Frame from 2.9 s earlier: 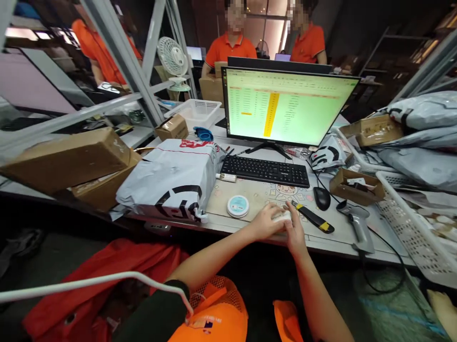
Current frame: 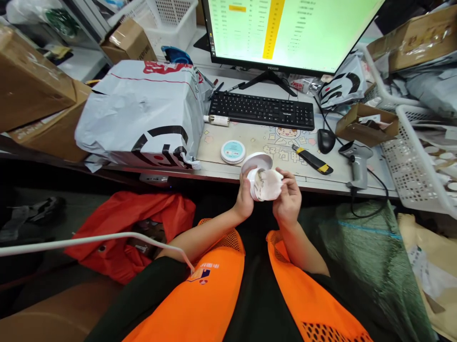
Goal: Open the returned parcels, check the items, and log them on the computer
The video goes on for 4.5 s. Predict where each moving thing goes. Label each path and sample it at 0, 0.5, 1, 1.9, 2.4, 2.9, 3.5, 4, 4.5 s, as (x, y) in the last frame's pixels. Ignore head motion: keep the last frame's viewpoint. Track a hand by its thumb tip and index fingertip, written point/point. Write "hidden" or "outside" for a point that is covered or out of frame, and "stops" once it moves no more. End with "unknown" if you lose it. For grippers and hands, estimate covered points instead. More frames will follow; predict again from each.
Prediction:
white round beauty compact: (261, 179) (263, 181) (272, 183) (265, 178) (261, 188) (262, 191) (275, 197) (282, 201) (282, 190)
right hand: (280, 183)/(276, 184) (282, 186)/(281, 187) (293, 184)/(291, 184) (255, 207)/(252, 186) (274, 204)/(272, 189) (256, 206)/(269, 177) (281, 175)/(256, 176) (271, 182)/(263, 192) (322, 172)/(306, 178)

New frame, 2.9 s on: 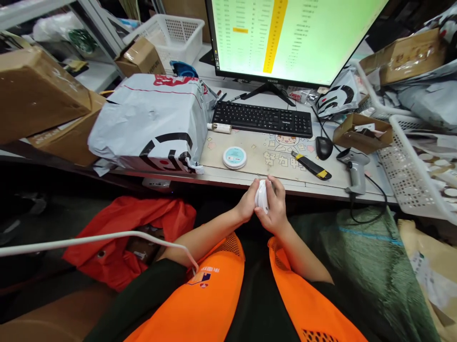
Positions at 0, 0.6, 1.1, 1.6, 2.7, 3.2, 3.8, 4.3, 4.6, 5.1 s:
white round beauty compact: (262, 196) (274, 200) (280, 205) (279, 195) (258, 159) (225, 157) (224, 162) stops
grey barcode scanner: (356, 169) (356, 169) (356, 169) (356, 169) (335, 182) (359, 176) stops
left hand: (258, 177)/(273, 184) (277, 220)/(279, 197) (275, 233)/(289, 226) (285, 209)/(279, 174) (261, 159)/(249, 147) (230, 157)/(225, 148) stops
right hand: (257, 210)/(269, 182) (280, 180)/(257, 181) (271, 187)/(264, 197) (319, 177)/(305, 183) (318, 195)/(319, 193) (315, 144)/(315, 141) (278, 129)/(284, 124) stops

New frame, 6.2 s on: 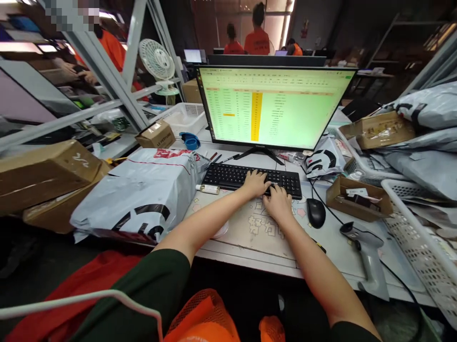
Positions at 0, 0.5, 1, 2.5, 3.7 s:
white round beauty compact: (221, 229) (221, 229) (224, 217) (217, 219) (228, 233)
left hand: (269, 181)/(266, 174) (267, 187)/(263, 177) (227, 235)/(224, 215) (222, 230)/(218, 215) (222, 249)/(221, 221)
right hand: (265, 195)/(269, 187) (261, 198)/(262, 192) (253, 202)/(257, 193) (261, 195)/(268, 186) (225, 253)/(237, 222)

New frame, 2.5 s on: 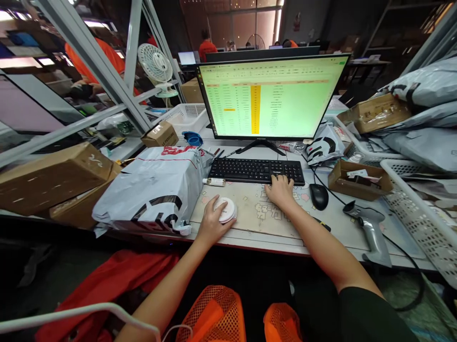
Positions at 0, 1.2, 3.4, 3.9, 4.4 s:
white round beauty compact: (226, 210) (238, 221) hidden hidden hidden
grey barcode scanner: (371, 229) (371, 229) (371, 229) (366, 223) (365, 216)
small white bottle with gold label: (216, 181) (216, 181) (216, 181) (221, 181) (233, 196)
left hand: (232, 217)/(227, 204) (234, 231)/(231, 208) unknown
right hand: (267, 184)/(272, 176) (237, 234)/(246, 208) (211, 284)/(208, 275) (357, 233)/(374, 227) (346, 209)/(359, 200)

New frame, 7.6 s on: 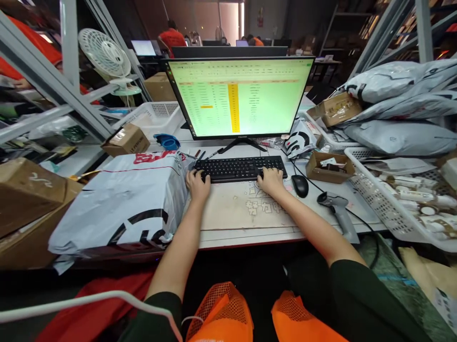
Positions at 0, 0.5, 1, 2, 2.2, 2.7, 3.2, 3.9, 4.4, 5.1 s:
grey barcode scanner: (340, 214) (340, 214) (340, 214) (340, 214) (340, 214) (340, 214) (340, 214) (338, 213) (338, 246) (336, 207)
large grey mailer parcel with black logo: (123, 204) (123, 204) (123, 204) (123, 204) (123, 204) (123, 204) (141, 200) (127, 231) (130, 209) (104, 250)
left hand: (207, 176)/(204, 172) (212, 175)/(209, 170) (212, 176)/(209, 171) (205, 174)/(197, 170) (206, 175)/(198, 170) (209, 174)/(206, 168) (93, 225)/(87, 220) (12, 269)/(36, 251) outside/(13, 173) (37, 245)/outside
right hand: (259, 176)/(261, 172) (260, 178)/(262, 173) (260, 177)/(266, 167) (254, 182)/(258, 175) (253, 183)/(258, 175) (255, 182)/(258, 176) (259, 176)/(262, 167) (343, 223)/(342, 215) (215, 219)/(224, 183) (322, 205)/(334, 201)

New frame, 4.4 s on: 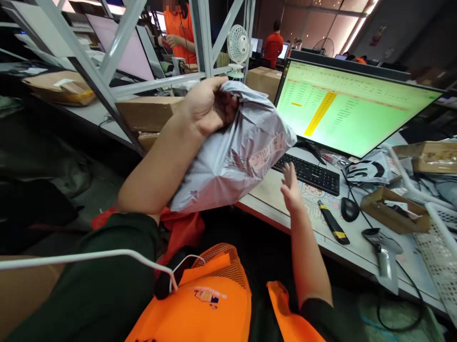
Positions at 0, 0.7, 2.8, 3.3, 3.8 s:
grey barcode scanner: (385, 255) (386, 245) (389, 252) (396, 248) (396, 248)
large grey mailer parcel with black logo: (232, 147) (210, 163) hidden hidden (237, 156)
left hand: (222, 84)/(228, 97) (208, 137)/(190, 128) unknown
right hand: (279, 182)/(289, 165) (368, 235)/(384, 241) (388, 239)/(389, 246) (311, 185)/(314, 178) (321, 205)/(327, 200)

